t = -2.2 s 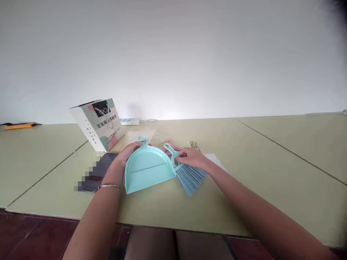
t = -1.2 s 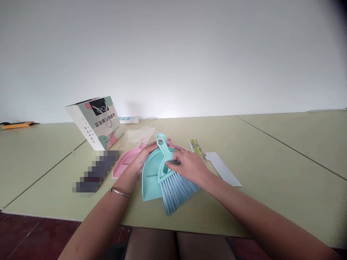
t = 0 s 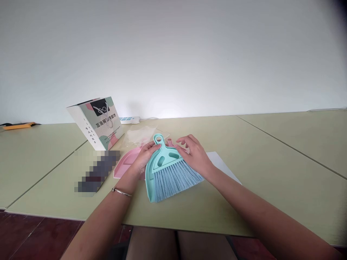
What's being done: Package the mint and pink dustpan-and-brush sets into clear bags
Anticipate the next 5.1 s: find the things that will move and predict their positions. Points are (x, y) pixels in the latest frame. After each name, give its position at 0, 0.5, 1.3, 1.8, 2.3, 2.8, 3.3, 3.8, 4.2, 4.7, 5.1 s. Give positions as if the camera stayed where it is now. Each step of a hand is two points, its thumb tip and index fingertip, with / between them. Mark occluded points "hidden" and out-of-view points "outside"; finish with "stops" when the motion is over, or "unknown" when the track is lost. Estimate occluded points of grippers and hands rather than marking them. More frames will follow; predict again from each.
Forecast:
mint dustpan: (163, 173) (168, 174) (166, 173) (172, 162) (172, 162) (172, 162) (171, 162) (172, 162) (172, 161) (173, 162) (173, 159)
mint brush with blue bristles: (170, 169) (168, 170) (165, 170) (171, 161) (171, 161) (171, 161) (170, 161) (171, 160) (168, 154) (170, 158) (171, 151)
yellow printed label card: (223, 167) (223, 167) (223, 167) (224, 171) (218, 158) (212, 145) (190, 139) (186, 150) (168, 173) (171, 174) (173, 164)
left hand: (163, 146)/(164, 141) (163, 143)/(163, 146) (166, 151)/(164, 150) (166, 154)/(166, 147) (166, 154)/(166, 147) (166, 154)/(166, 147) (166, 153)/(166, 147) (166, 153)/(165, 148) (166, 151)/(168, 149) (169, 171)/(173, 147) (167, 164)/(168, 143)
right hand: (176, 146)/(175, 145) (172, 152)/(167, 148) (171, 154)/(165, 150) (205, 153)/(210, 148) (215, 156)/(207, 150) (219, 134)/(215, 134) (201, 131)/(207, 131) (187, 143)/(183, 141) (163, 163)/(163, 166) (167, 162)/(173, 156) (176, 148)/(184, 137)

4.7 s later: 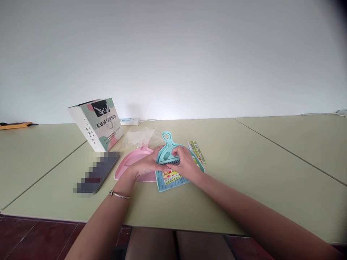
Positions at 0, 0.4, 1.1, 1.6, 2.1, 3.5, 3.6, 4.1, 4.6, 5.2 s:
mint dustpan: (173, 163) (174, 160) (183, 141) (188, 140) (195, 137) (174, 158) (175, 154) (175, 159) (180, 147) (182, 145)
mint brush with blue bristles: (171, 159) (171, 153) (180, 136) (185, 135) (193, 134) (174, 156) (175, 153) (175, 158) (179, 143) (180, 141)
yellow printed label card: (173, 174) (175, 165) (187, 140) (194, 138) (202, 131) (178, 148) (178, 147) (177, 150) (182, 144) (181, 144)
clear plastic bag: (139, 139) (139, 139) (139, 139) (140, 140) (148, 158) (153, 140) (155, 137) (160, 144) (171, 138) (176, 136)
left hand: (170, 172)/(173, 148) (168, 165)/(168, 144) (148, 139)/(146, 135) (134, 146)/(139, 145) (128, 145)/(135, 147) (163, 148)/(166, 150) (166, 149)/(170, 152) (170, 151)/(173, 153) (156, 140)/(145, 131) (175, 153)/(169, 142)
right hand: (167, 163)/(173, 157) (177, 149)/(185, 138) (185, 145)/(187, 140) (190, 143)/(192, 138) (200, 137)/(198, 132) (178, 153)/(176, 149) (178, 153)/(176, 148) (174, 157)/(173, 151) (181, 150)/(186, 144) (180, 149)/(184, 145)

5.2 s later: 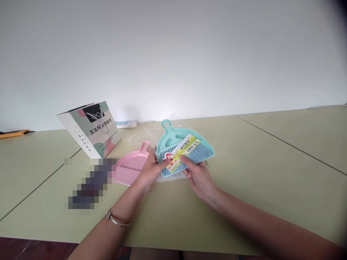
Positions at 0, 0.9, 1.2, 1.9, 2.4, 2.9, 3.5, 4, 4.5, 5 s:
mint dustpan: (182, 149) (174, 153) (174, 151) (177, 154) (172, 149) (175, 151) (175, 150) (175, 150) (175, 150) (172, 148)
mint brush with blue bristles: (179, 146) (174, 152) (174, 151) (177, 152) (172, 146) (175, 148) (175, 148) (175, 148) (175, 148) (172, 147)
yellow printed label card: (181, 153) (171, 145) (171, 144) (169, 143) (167, 140) (171, 141) (172, 141) (172, 142) (172, 141) (168, 139)
left hand: (174, 159)/(167, 147) (162, 153)/(153, 146) (163, 157)/(158, 148) (164, 152)/(161, 146) (155, 150)/(154, 146) (157, 150)/(157, 149) (157, 149)/(158, 147) (157, 150)/(158, 148) (157, 150)/(158, 148) (154, 147)/(152, 147)
right hand: (180, 155)/(185, 150) (188, 149)/(189, 149) (188, 147)/(189, 149) (192, 143)/(190, 144) (191, 143)/(187, 137) (189, 148)/(192, 143) (191, 148)/(194, 144) (190, 148)/(193, 145) (191, 148)/(194, 145) (192, 144)/(188, 143)

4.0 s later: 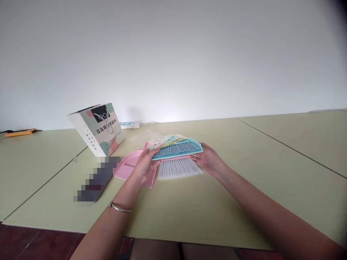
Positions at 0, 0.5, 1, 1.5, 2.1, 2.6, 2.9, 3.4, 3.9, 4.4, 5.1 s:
mint dustpan: (177, 149) (177, 149) (174, 148) (171, 144) (174, 142) (181, 146) (192, 157) (198, 201) (189, 217) (190, 215) (199, 220)
mint brush with blue bristles: (177, 148) (177, 148) (174, 146) (171, 143) (174, 141) (180, 144) (190, 154) (197, 197) (188, 213) (189, 210) (197, 214)
yellow printed label card: (173, 142) (174, 141) (170, 139) (167, 136) (168, 133) (175, 137) (186, 143) (188, 179) (181, 192) (182, 188) (188, 191)
clear plastic bag: (175, 144) (175, 143) (172, 142) (168, 139) (170, 135) (177, 139) (188, 147) (192, 184) (188, 200) (188, 200) (194, 205)
left hand: (159, 149)/(161, 147) (160, 149)/(160, 148) (157, 147)/(155, 146) (153, 145)/(153, 145) (165, 155)/(157, 139) (168, 157)/(165, 145) (175, 165)/(175, 149) (184, 224)/(164, 180) (167, 227)/(156, 198) (178, 233)/(161, 216) (156, 229)/(154, 215)
right hand: (191, 148)/(194, 145) (192, 148)/(195, 145) (192, 144)/(189, 143) (191, 148)/(187, 143) (190, 148)/(189, 145) (199, 139)/(194, 139) (216, 145)/(212, 149) (225, 183)/(222, 190) (216, 196)/(223, 204) (235, 215)/(223, 192) (245, 231)/(241, 221)

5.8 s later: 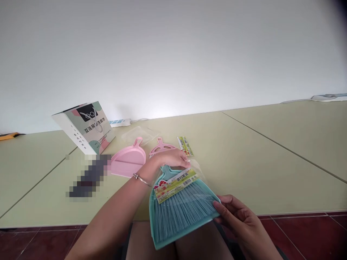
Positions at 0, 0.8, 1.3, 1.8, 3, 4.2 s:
mint dustpan: (180, 207) (180, 192) (184, 198) (182, 191) (183, 196) (231, 154)
mint brush with blue bristles: (179, 202) (178, 189) (182, 193) (180, 188) (181, 192) (230, 152)
yellow printed label card: (175, 185) (174, 176) (177, 176) (176, 172) (178, 179) (229, 145)
clear plastic bag: (180, 195) (179, 186) (182, 191) (180, 187) (182, 193) (231, 154)
left hand: (192, 167)/(187, 167) (153, 226)/(162, 224) (148, 243)/(157, 219) (153, 217)/(159, 219) (152, 224)/(157, 228) (138, 157)/(140, 154)
right hand: (213, 203)/(213, 205) (213, 217)/(210, 200) (218, 211)/(214, 209) unknown

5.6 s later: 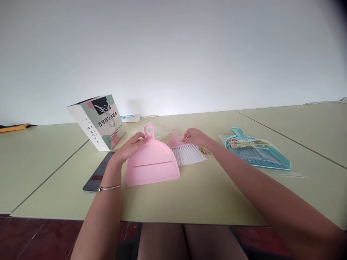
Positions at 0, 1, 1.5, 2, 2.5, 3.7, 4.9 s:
pink dustpan: (152, 161) (183, 179) (186, 186) (187, 186) (186, 186) (178, 174) (178, 154)
pink brush with white bristles: hidden (181, 171) (182, 176) (184, 177) (186, 179) (178, 169) (177, 151)
left hand: (150, 137)/(148, 142) (180, 150)/(181, 152) (180, 151)/(177, 157) (180, 150)/(179, 156) (183, 151)/(180, 156) (173, 154)/(172, 150) (168, 139)/(167, 140)

